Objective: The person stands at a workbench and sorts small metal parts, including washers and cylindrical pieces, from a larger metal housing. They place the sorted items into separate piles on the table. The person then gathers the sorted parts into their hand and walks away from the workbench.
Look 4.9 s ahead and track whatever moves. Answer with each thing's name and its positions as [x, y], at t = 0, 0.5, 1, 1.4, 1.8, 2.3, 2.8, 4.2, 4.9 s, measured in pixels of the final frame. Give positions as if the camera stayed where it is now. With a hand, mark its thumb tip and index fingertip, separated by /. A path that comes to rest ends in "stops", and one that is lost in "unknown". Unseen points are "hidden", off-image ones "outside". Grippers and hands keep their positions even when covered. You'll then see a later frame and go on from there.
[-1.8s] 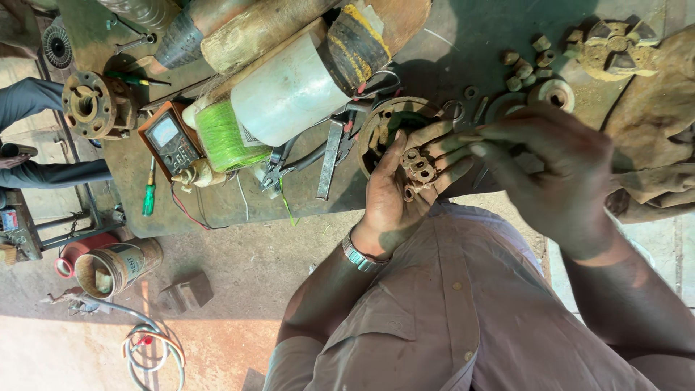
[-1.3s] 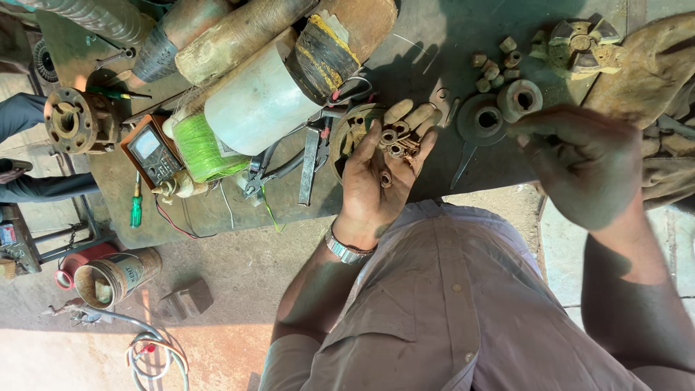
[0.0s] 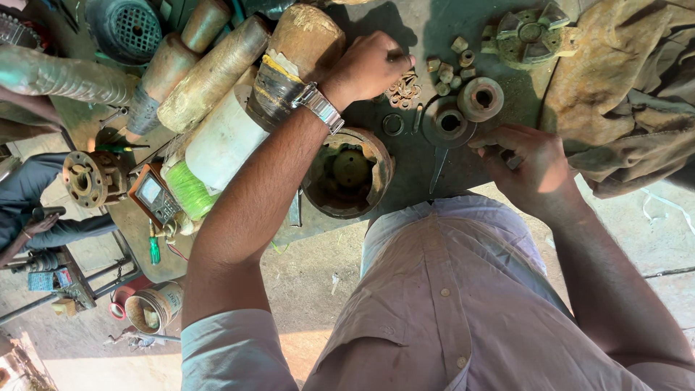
segmented thrust bearing plate: [530, 36] [530, 36] [530, 36] [528, 35] [468, 79] [340, 177] [345, 177] [348, 169] [348, 169]
left hand: [418, 58]/[401, 58] [410, 81]/[414, 64] [412, 80]/[411, 49] [333, 122]/[324, 123] [291, 197]/[286, 202] [290, 215]/[281, 222] [286, 203]/[278, 210] [293, 200]/[282, 203] [304, 195]/[288, 179]
right hand: [485, 156]/[479, 144] [507, 128]/[496, 108] [539, 97]/[551, 4] [529, 78]/outside [467, 115]/[466, 46] [370, 197]/[329, 171] [374, 189]/[324, 178] [371, 156]/[354, 141] [540, 95]/[526, 73]

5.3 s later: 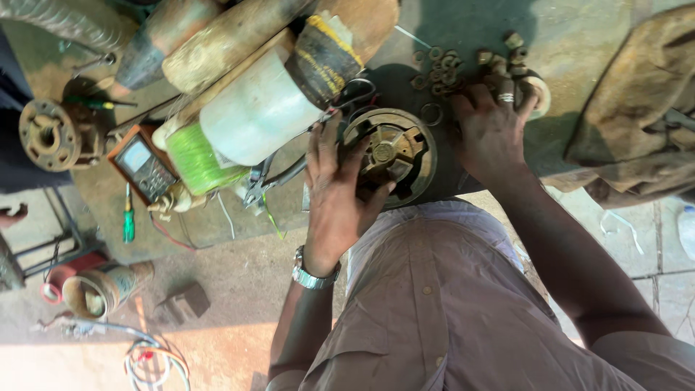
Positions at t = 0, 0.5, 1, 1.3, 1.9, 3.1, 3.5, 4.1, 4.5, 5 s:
left hand: [391, 187]/[367, 137] [401, 192]/[370, 129] [389, 186]/[370, 135] [385, 183]/[373, 125] [384, 185]/[372, 128] [332, 185]/[319, 191] [378, 181]/[375, 158] [361, 169]/[353, 146] [336, 172]/[326, 150] [381, 184]/[379, 162]
right hand: [451, 127]/[457, 101] [465, 115]/[473, 90] [482, 133]/[491, 105] [478, 138]/[487, 110] [390, 186]/[392, 155] [479, 97]/[475, 86] [408, 170]/[407, 157] [422, 166]/[417, 154] [560, 129]/[565, 105] [519, 139]/[532, 86]

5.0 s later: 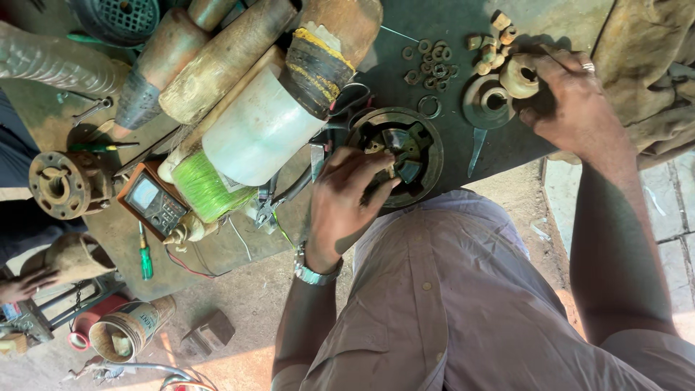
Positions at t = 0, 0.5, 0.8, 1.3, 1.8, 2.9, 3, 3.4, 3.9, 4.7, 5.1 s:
metal disc with hub: [490, 102] [490, 102] [493, 99] [431, 139] [429, 148] [440, 171] [438, 172] [420, 168] [387, 161] stops
cylindrical metal collar with keyway: [522, 76] [544, 68] [544, 68] [544, 68] [544, 68] [544, 68] [544, 68] [544, 68] [544, 68] [544, 68] [527, 93]
small metal shaft key: [391, 166] [405, 158] [389, 161] [392, 172] [388, 172] [316, 182] [316, 183] [309, 191] [302, 195] [340, 191] [347, 174]
left hand: [393, 180]/[388, 159] [403, 168]/[404, 149] [360, 163]/[352, 143] [398, 186]/[391, 165] [391, 180]/[385, 161] [333, 191]/[316, 172] [332, 192]/[314, 173] [326, 197]/[308, 178] [317, 199]/[298, 181] [339, 194]/[341, 183] [344, 178]/[339, 169]
right hand: [523, 115]/[528, 60] [496, 116]/[508, 76] [480, 114]/[491, 82] [436, 153]/[441, 118] [431, 165]/[432, 131] [473, 154]/[429, 138] [476, 160]/[432, 135] [440, 163]/[429, 134] [389, 181]/[378, 151] [542, 113]/[572, 83] [503, 113]/[544, 70]

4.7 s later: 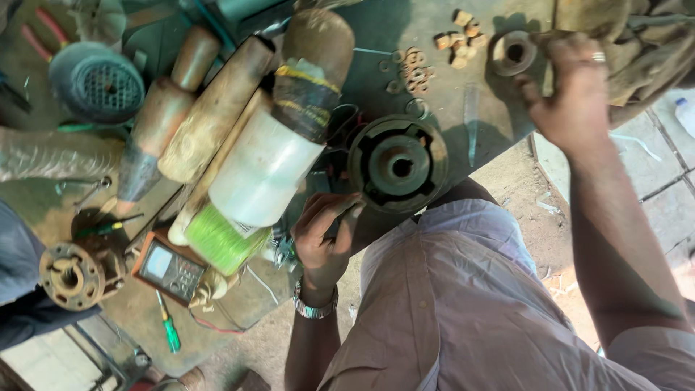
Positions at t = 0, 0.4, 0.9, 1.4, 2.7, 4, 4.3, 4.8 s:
metal disc with hub: [399, 166] [399, 166] [399, 166] [399, 166] [379, 172] [365, 183] stops
cylindrical metal collar with keyway: [514, 53] [508, 70] [402, 170] [403, 166] [372, 187] [361, 196] stops
round rusty metal housing: [399, 164] [399, 164] [399, 164] [399, 164] [379, 175] [367, 181] stops
small metal shaft key: [357, 204] [361, 185] [356, 210] [510, 146] hidden hidden hidden hidden
left hand: [357, 208]/[356, 196] [358, 190]/[351, 182] [352, 210]/[344, 203] [504, 163]/[509, 139] [411, 222]/[342, 155] [479, 128]/[455, 99] [468, 106]/[462, 93] [474, 95]/[468, 88]
right hand: [525, 86]/[546, 52] [491, 94]/[518, 46] [417, 201]/[394, 164] [502, 148]/[490, 141] [444, 164]/[418, 154] [469, 90]/[478, 66] [480, 95]/[479, 78] [484, 92]/[476, 79]

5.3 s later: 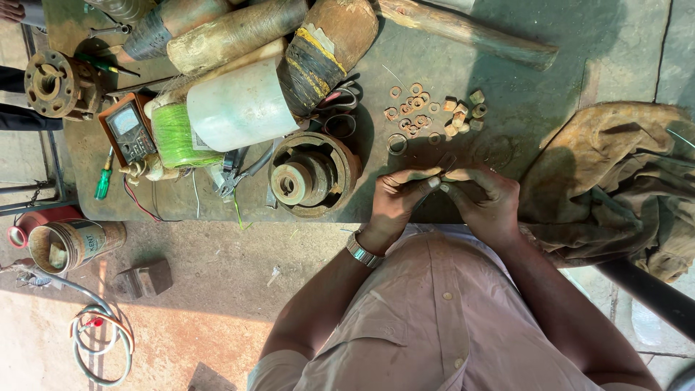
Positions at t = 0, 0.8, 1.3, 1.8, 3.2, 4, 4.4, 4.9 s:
left hand: [435, 184]/[439, 170] [425, 177]/[429, 164] [426, 183]/[430, 169] [435, 189]/[437, 177] [408, 179]/[409, 166] [402, 189]/[396, 173] [407, 185]/[402, 165] [399, 181]/[387, 162]
right hand: [443, 184]/[445, 164] [454, 168]/[456, 154] [454, 184]/[456, 171] [459, 195]/[457, 176] [430, 144]/[426, 129] [403, 134]/[393, 113] [419, 147]/[409, 125] [442, 158]/[437, 147]

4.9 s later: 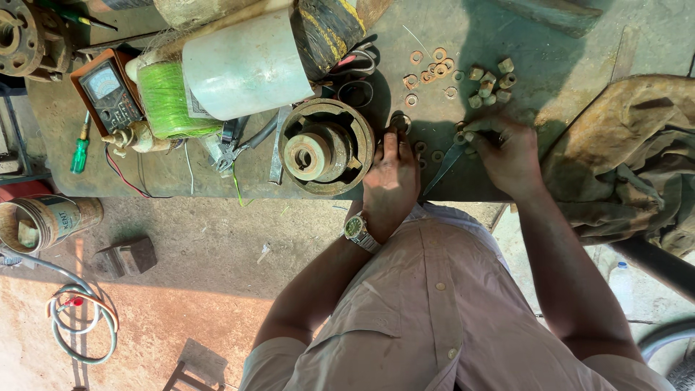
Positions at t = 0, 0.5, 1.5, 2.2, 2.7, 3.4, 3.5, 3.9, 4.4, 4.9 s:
left hand: [414, 156]/[403, 135] [445, 157]/[443, 134] [466, 164]/[468, 152] [437, 168]/[442, 159] [428, 172]/[434, 161] [403, 151]/[425, 151] [396, 149]/[421, 144] [399, 154]/[430, 153] [401, 149]/[434, 148] [412, 161]/[438, 154]
right hand: [465, 131]/[460, 119] [460, 121]/[461, 111] [481, 159]/[485, 149] [550, 120]/[552, 101] [442, 94]/[448, 82] [415, 157]/[419, 147] [424, 169]/[420, 152] [455, 69]/[442, 48] [471, 65]/[466, 64] [482, 88]/[475, 79]

